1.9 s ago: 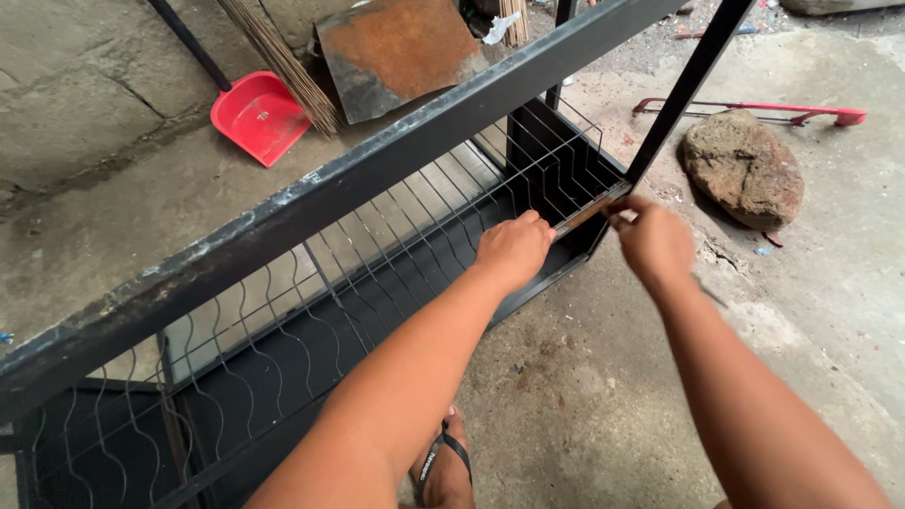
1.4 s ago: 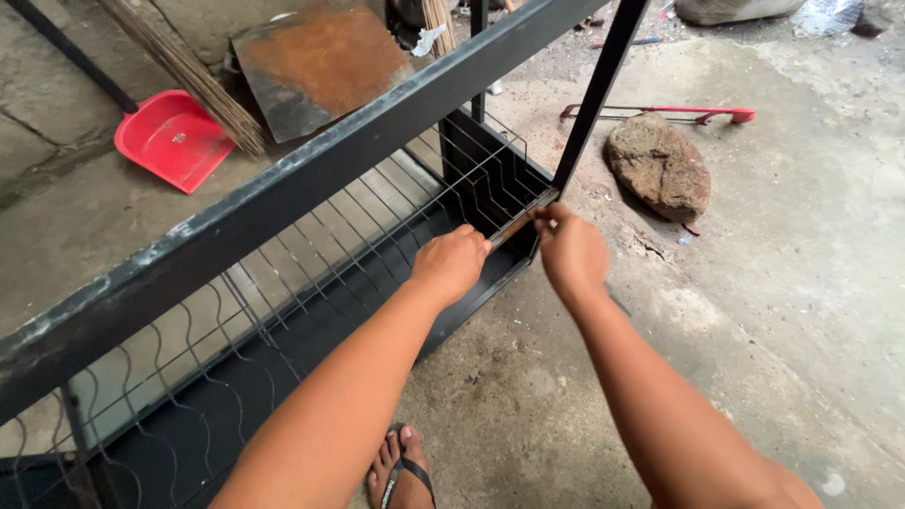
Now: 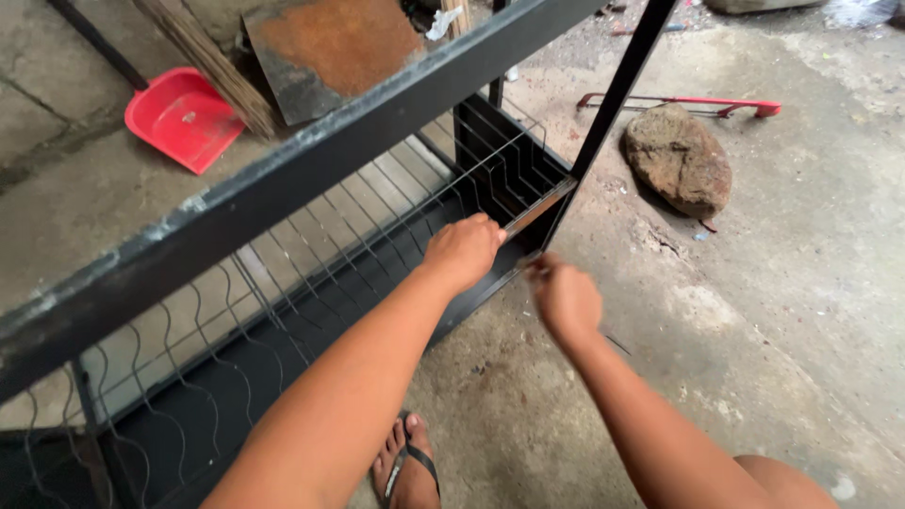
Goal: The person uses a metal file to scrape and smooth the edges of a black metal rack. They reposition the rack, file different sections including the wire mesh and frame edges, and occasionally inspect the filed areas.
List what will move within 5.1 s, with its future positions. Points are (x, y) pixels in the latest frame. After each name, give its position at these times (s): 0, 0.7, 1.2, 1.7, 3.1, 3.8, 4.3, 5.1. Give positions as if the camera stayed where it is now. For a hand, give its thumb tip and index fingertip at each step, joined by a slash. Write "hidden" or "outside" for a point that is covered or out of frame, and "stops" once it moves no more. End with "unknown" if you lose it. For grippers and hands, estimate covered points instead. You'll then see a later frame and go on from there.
flat rusty metal file: (577, 307) (531, 226) (558, 210) (515, 243) (539, 221) (528, 228) (539, 218) (558, 208)
right hand: (536, 258)/(536, 252) (535, 217)/(542, 222) (556, 211)/(557, 223) (514, 233)/(521, 239) (538, 213)/(548, 223) (529, 223)/(540, 233) (536, 215)/(543, 224) (554, 205)/(558, 207)

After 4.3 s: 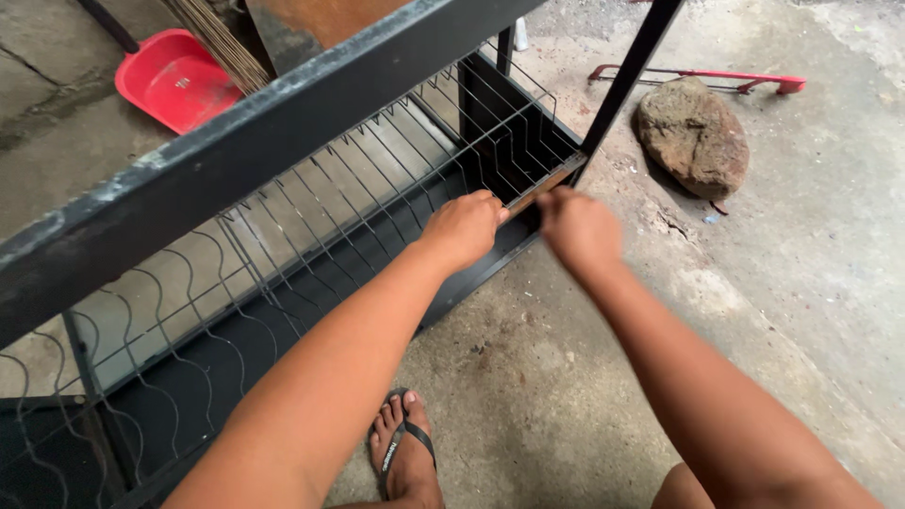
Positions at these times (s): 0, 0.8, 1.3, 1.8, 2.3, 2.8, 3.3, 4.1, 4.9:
flat rusty metal file: (544, 202) (564, 192) (544, 202) (547, 203) (527, 216) (579, 177) (617, 235) (576, 176) (541, 206)
left hand: (504, 212)/(493, 221) (505, 216)/(494, 225) (505, 216)/(495, 225) (505, 216)/(494, 224) (505, 215)/(494, 221) (503, 211)/(493, 222) (503, 212)/(489, 223) (505, 213)/(492, 221) (466, 234)/(466, 212)
right hand: (541, 200)/(548, 208) (560, 189)/(564, 191) (545, 198)/(554, 209) (542, 205)/(551, 215) (527, 210)/(537, 220) (579, 173)/(586, 187) (555, 189)/(565, 208) (571, 192)/(566, 179) (542, 212)/(543, 201)

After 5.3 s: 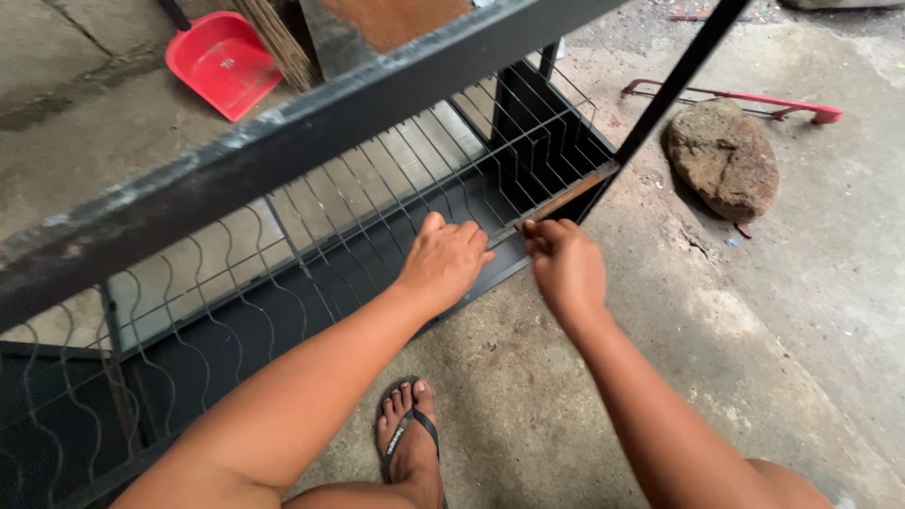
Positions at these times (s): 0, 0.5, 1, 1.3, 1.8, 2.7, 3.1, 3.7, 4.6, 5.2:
flat rusty metal file: (529, 230) (528, 234) (506, 254) (562, 278) (565, 280) (545, 225) (543, 223) (553, 262) (533, 232) (516, 251)
left hand: (494, 257)/(477, 250) (493, 255)/(479, 251) (494, 255)/(478, 251) (493, 257)/(479, 249) (493, 260)/(479, 251) (492, 262)/(478, 252) (490, 262)/(480, 245) (515, 224)/(530, 194) stops
right hand: (523, 246)/(524, 238) (536, 249)/(525, 238) (520, 257)/(514, 247) (524, 252)/(520, 242) (547, 246)/(531, 231) (547, 254)/(527, 239) (552, 227)/(549, 221) (574, 218)/(571, 223) (547, 219)/(541, 214) (538, 230)/(548, 218)

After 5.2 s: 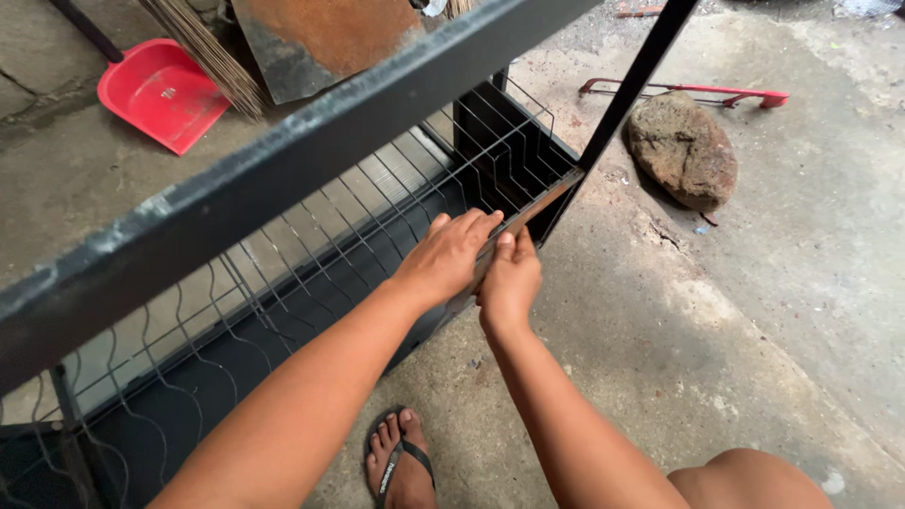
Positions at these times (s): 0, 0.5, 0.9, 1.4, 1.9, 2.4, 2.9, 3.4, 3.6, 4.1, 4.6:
flat rusty metal file: (488, 264) (495, 260) (484, 289) (512, 250) (528, 236) (486, 273) (523, 250) (569, 247) (566, 255) (563, 269) (557, 226)
left hand: (478, 243)/(500, 211) (472, 243)/(501, 212) (467, 247)/(500, 211) (466, 247)/(498, 214) (464, 248)/(499, 218) (474, 249)/(500, 215) (460, 261)/(464, 234) (450, 287)/(436, 259) (448, 290)/(433, 259) (487, 253)/(482, 211) (496, 251)/(489, 233)
right hand: (507, 241)/(516, 228) (524, 223)/(519, 217) (516, 250)/(532, 238) (537, 216)/(547, 205) (543, 213)/(546, 210) (511, 233)/(504, 230) (523, 244)/(519, 248) (498, 250)/(519, 245) (507, 244)/(532, 241) (559, 231)/(575, 206) (548, 234)/(537, 221)

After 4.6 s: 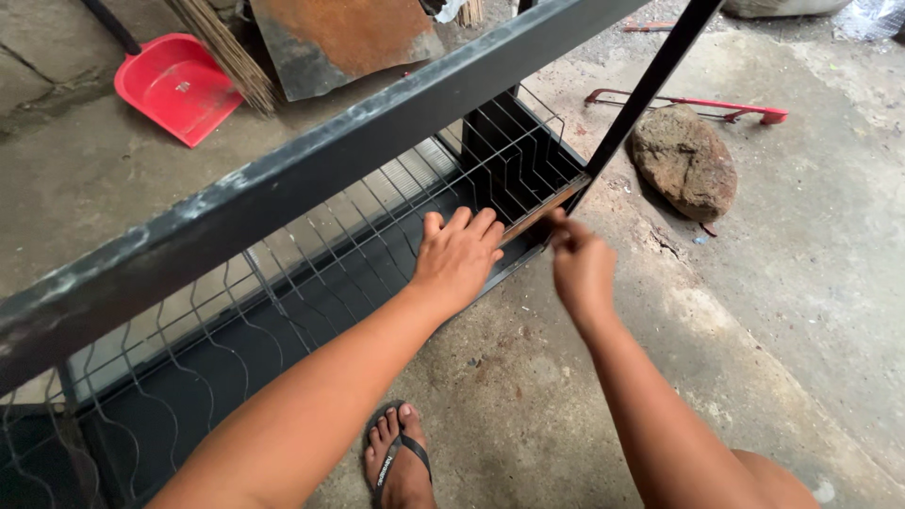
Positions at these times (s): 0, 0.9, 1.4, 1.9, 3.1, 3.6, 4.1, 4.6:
flat rusty metal file: (559, 233) (526, 252) (591, 219) (575, 292) (518, 287) (521, 272) (509, 272) (358, 288)
left hand: (499, 255)/(493, 237) (500, 260)/(493, 214) (498, 261)/(501, 229) (489, 263)/(511, 238) (480, 316)/(480, 297) (480, 320)/(479, 299) (455, 317)/(466, 308) (282, 385)/(321, 316)
right hand: (550, 241)/(539, 227) (530, 257)/(534, 251) (588, 225)/(591, 227) (558, 270)/(570, 251) (532, 301)/(516, 276) (536, 296)/(523, 273) (528, 289)/(509, 262) (377, 295)/(351, 280)

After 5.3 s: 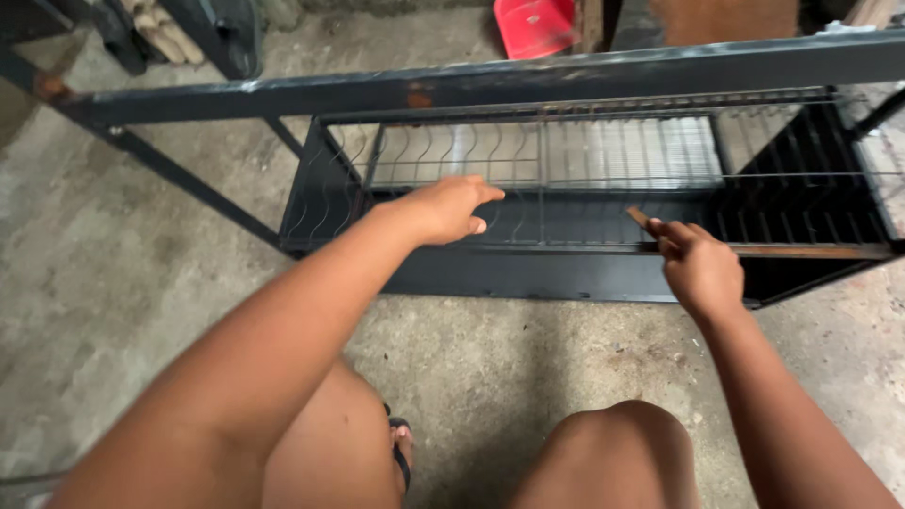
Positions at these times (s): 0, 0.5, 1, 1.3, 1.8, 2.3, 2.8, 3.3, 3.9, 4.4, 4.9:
flat rusty metal file: (651, 226) (654, 221) (565, 275) (590, 269) (537, 267) (439, 260) (475, 252) (421, 200) (343, 149) (506, 98) (478, 114)
left hand: (480, 232)/(501, 197) (484, 245)/(485, 244) (499, 250)/(507, 244) (501, 251)/(509, 241) (458, 227)/(469, 212) (400, 243)/(409, 240) (400, 230)/(410, 232) (403, 211)/(400, 207) (316, 145)/(314, 142) (427, 46)/(434, 46) (434, 38)/(436, 50)
right hand: (664, 242)/(656, 227) (658, 234)/(655, 216) (570, 286)/(564, 264) (590, 286)/(588, 265) (539, 285)/(546, 266) (445, 273)/(445, 260) (480, 260)/(484, 245) (429, 216)/(427, 193) (363, 170)/(348, 138) (489, 106)/(496, 113) (489, 100)/(475, 113)

